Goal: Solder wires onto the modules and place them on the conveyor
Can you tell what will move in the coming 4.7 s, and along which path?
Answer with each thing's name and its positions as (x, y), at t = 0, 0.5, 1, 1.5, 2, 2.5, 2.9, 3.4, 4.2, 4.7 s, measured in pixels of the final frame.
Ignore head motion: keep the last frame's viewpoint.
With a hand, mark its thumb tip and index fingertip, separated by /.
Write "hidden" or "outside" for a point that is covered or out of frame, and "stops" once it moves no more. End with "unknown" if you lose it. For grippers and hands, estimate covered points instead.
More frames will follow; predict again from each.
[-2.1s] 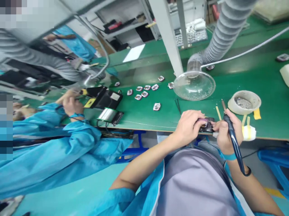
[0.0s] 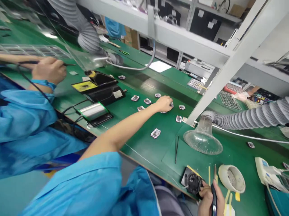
dark blue soldering iron: (214, 195) (219, 212) outside outside (214, 209) outside outside outside (204, 201) (208, 204)
small pink-edged module: (171, 104) (194, 180) (195, 183) (193, 182) stops
black tweezers: (177, 149) (177, 149) (177, 149) (177, 149) (177, 149) (177, 149) (177, 149) (177, 149) (176, 148) (173, 158)
thin solder wire: (135, 152) (135, 152) (135, 152) (136, 154) (143, 149) (146, 148) (145, 149) (145, 149) (140, 150) (140, 150)
left hand: (172, 107)/(172, 103) (191, 185)/(197, 176) (190, 186)/(199, 180) (177, 187)/(178, 191) (182, 179)/(188, 184) (183, 176)/(190, 180) (184, 175)/(189, 179) (185, 175)/(189, 180) (169, 149)/(171, 149) (180, 163)/(182, 163)
right hand: (209, 191)/(214, 180) (210, 195)/(214, 183) outside/(241, 208) (213, 201)/(226, 194) (202, 201)/(208, 188) (206, 207)/(207, 197) (206, 206)/(207, 197) (206, 208)/(207, 197) (193, 198)/(205, 178) (198, 192)/(208, 176)

